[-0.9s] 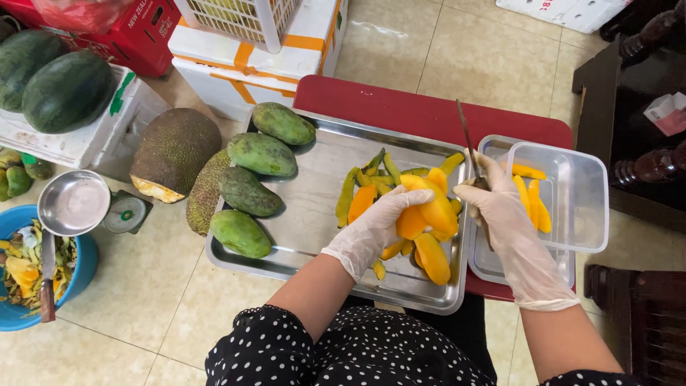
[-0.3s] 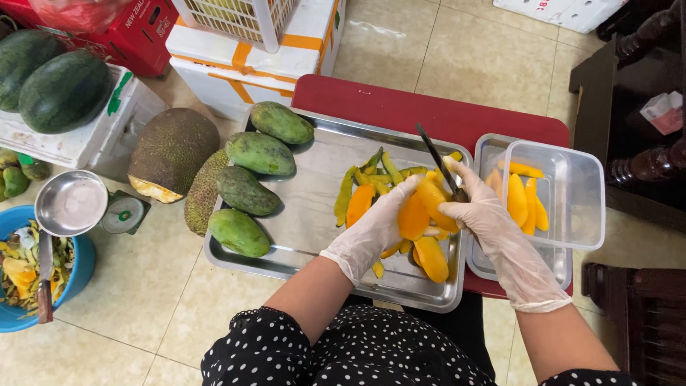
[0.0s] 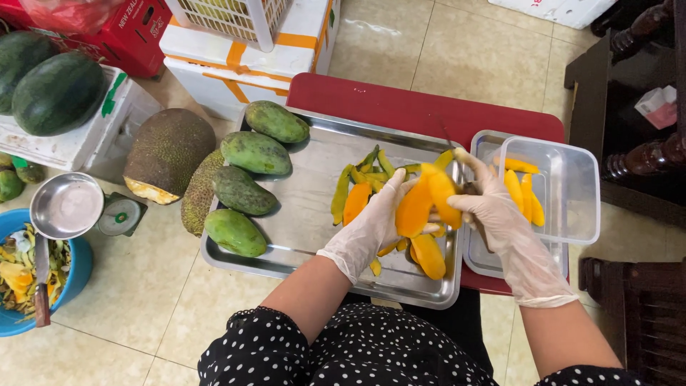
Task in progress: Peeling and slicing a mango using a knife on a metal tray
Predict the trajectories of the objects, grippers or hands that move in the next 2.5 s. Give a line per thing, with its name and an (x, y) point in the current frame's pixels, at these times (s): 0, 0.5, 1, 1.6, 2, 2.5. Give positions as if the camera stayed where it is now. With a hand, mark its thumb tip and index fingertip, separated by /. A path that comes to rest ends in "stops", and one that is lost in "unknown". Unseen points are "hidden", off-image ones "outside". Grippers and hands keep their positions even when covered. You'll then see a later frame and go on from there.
knife with wooden handle: (463, 182) (562, 171) (565, 174) (564, 191) (536, 199) (490, 215)
bunch of yellow mango slices: (443, 195) (540, 186) (515, 196) stops
orange peeled mango piece: (414, 209) (379, 189) (366, 193) (357, 199) (349, 196) (346, 197)
left hand: (406, 165)/(426, 178) (377, 177)/(385, 176) (364, 185)/(363, 170) (353, 189)/(354, 173) (344, 193)/(346, 175) (396, 214)/(406, 209)
right hand: (447, 199)/(457, 149) (537, 189)/(573, 156) (540, 192)/(571, 164) (535, 200)/(558, 169) (510, 211)/(528, 175) (471, 227)/(486, 195)

